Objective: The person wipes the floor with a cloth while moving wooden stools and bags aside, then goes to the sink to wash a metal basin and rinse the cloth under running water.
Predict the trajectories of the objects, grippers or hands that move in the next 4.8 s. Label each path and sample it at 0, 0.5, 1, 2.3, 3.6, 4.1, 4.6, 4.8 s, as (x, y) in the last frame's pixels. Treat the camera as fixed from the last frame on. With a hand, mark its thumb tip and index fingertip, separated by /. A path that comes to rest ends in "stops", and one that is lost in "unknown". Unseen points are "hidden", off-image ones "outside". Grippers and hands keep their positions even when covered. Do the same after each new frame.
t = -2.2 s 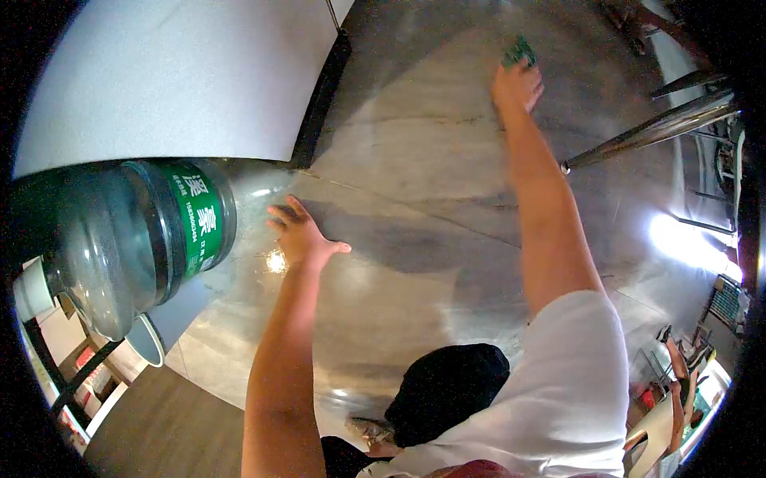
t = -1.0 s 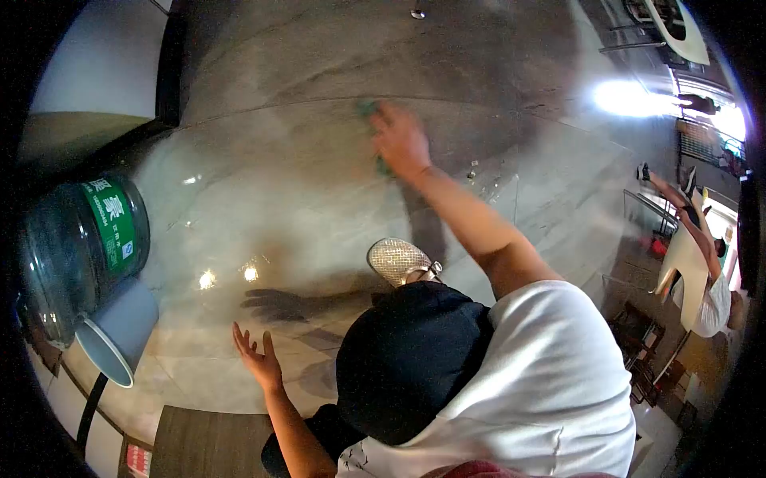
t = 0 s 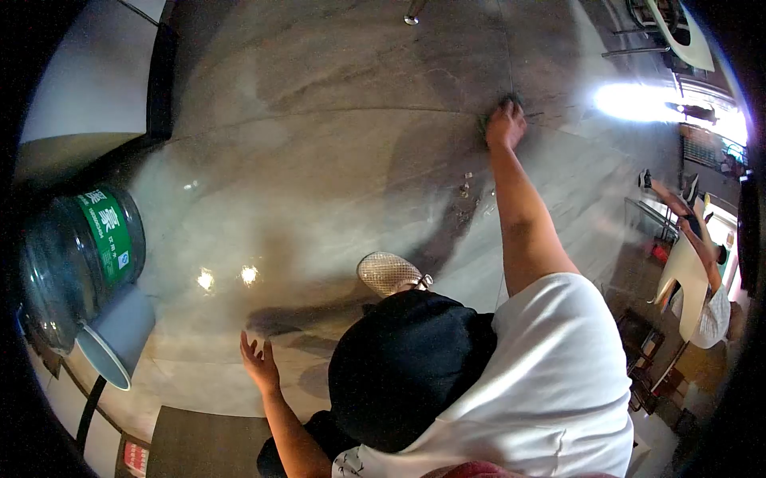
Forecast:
green cleaning cloth: (505, 111) (332, 95) (477, 33) (514, 146) (444, 198) (408, 202) (496, 183) (432, 263)
right hand: (494, 107)/(507, 100) (346, 124)/(334, 98) (468, 27)/(483, 19) (508, 139)/(516, 128) (453, 224)/(443, 205) (414, 228)/(400, 210) (497, 185)/(500, 165) (438, 278)/(424, 261)

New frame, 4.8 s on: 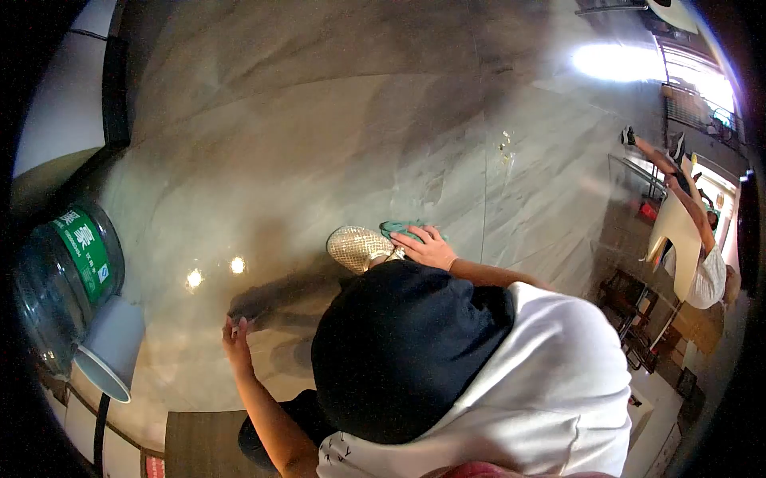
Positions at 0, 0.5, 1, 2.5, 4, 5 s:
green cleaning cloth: (405, 232) (477, 143) (360, 190) (321, 103) (249, 383) (262, 347)
left hand: (242, 321)/(228, 315) (243, 321)/(230, 316) (243, 320)/(230, 317) (252, 324)/(224, 319) (275, 384)/(254, 389) (290, 351)/(269, 348)
right hand: (413, 247)/(396, 230) (482, 171)/(475, 148) (364, 215)/(343, 204) (311, 103)/(307, 77) (277, 370)/(257, 380) (291, 412)/(278, 406)

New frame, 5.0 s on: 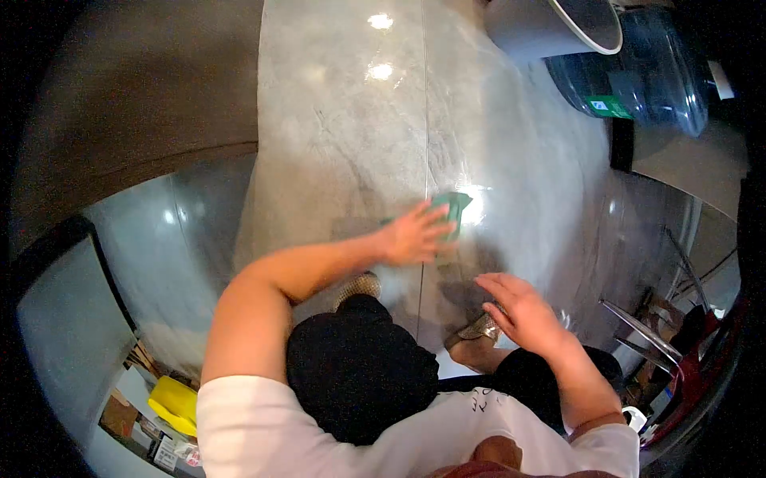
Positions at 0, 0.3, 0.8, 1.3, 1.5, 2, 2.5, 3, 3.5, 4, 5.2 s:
green cleaning cloth: (444, 214) (421, 98) (413, 91) (410, 118) (416, 103) (415, 92) (421, 154) (415, 104) (411, 102) (413, 115) (363, 78)
left hand: (430, 250)/(455, 231) (418, 138)/(433, 122) (407, 123)/(427, 108) (410, 145)/(430, 126) (413, 135)/(429, 116) (416, 125)/(428, 104) (404, 181)/(427, 161) (415, 139)/(429, 121) (410, 132)/(426, 113) (407, 141)/(424, 125) (391, 94)/(394, 66)

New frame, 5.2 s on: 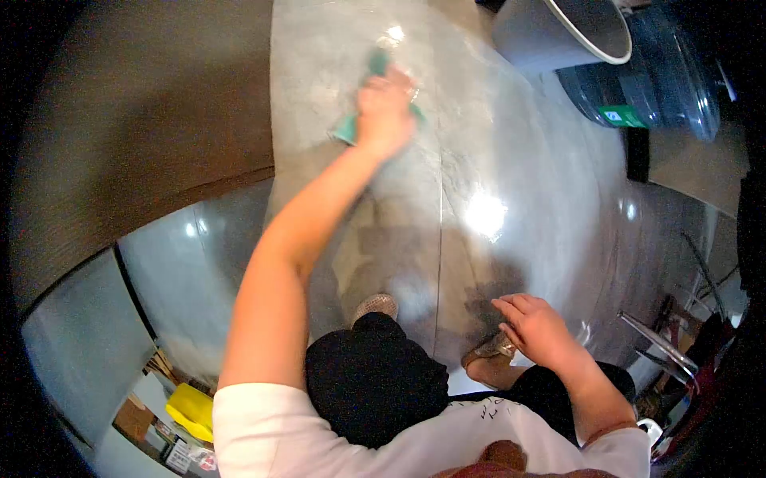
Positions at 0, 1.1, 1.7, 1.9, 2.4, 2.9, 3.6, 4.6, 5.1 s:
green cleaning cloth: (375, 102) (289, 224) (208, 285) (270, 230) (230, 241) (410, 195) (333, 209) (584, 237) (432, 161)
left hand: (403, 117)/(405, 88) (312, 232)/(288, 208) (213, 274)/(201, 279) (290, 224)/(269, 204) (253, 239)/(232, 229) (417, 233)/(434, 201) (361, 226)/(346, 194) (319, 214)/(321, 193) (378, 232)/(359, 180)
right hand: (506, 327)/(499, 303) (498, 342)/(485, 318) (496, 343)/(484, 321) (499, 344)/(488, 319) (497, 341)/(491, 314) (497, 337)/(490, 312) (491, 344)/(481, 317) (586, 223)/(605, 225) (434, 176)/(420, 151)

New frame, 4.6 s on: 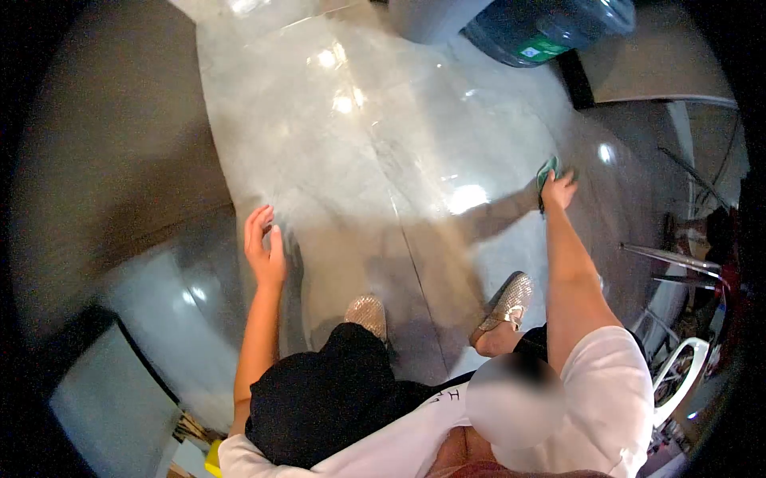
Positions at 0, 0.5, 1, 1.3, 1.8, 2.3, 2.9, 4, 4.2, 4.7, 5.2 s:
green cleaning cloth: (548, 179) (362, 152) (576, 143) (571, 223) (501, 338) (536, 425) outside outside outside outside outside
wooden folding stool with black straps: (292, 477) (292, 477) (292, 477) (292, 477) (292, 477) (292, 477) outside outside outside outside outside
left hand: (274, 229)/(271, 210) (337, 234)/(303, 190) (362, 250)/(336, 187) (359, 251)/(335, 192) (307, 356)/(291, 330) outside outside outside outside outside outside/(150, 473)
right hand: (545, 164)/(565, 160) (370, 166)/(347, 147) (576, 154)/(585, 145) (565, 220)/(579, 222) (503, 334)/(502, 303) (545, 424)/(548, 389) outside/(510, 474) outside outside outside unknown

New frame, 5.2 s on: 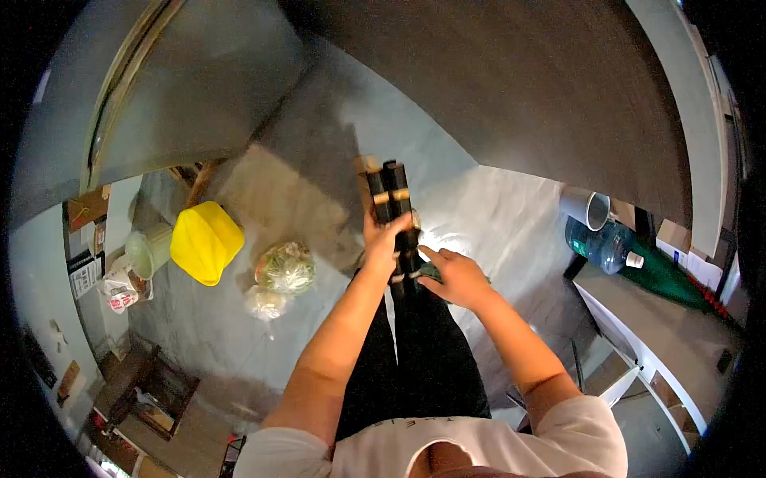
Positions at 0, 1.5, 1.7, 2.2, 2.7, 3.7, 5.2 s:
green cleaning cloth: (429, 272) (429, 276) (341, 271) (183, 216) (199, 226) (159, 182) (238, 211)
wooden folding stool with black straps: (389, 215) (407, 130) stops
stool with yellow cover: (206, 241) (206, 241) (206, 241) (203, 246) (198, 247) (186, 280) (141, 278)
wooden folding stool with black straps: (196, 178) (196, 178) (196, 178) (196, 178) (196, 178) (174, 166) (241, 185)
left hand: (410, 215)/(390, 201) (318, 244)/(322, 239) (265, 258)/(272, 254) (200, 250)/(192, 261) (197, 248)/(186, 257) (187, 274)/(188, 282) (178, 209)/(188, 208)
right hand: (424, 283)/(426, 249) (412, 270)/(414, 260) (322, 259)/(335, 254) (169, 201)/(177, 204) (189, 230)/(195, 212) (156, 179)/(145, 165) (229, 208)/(237, 177)

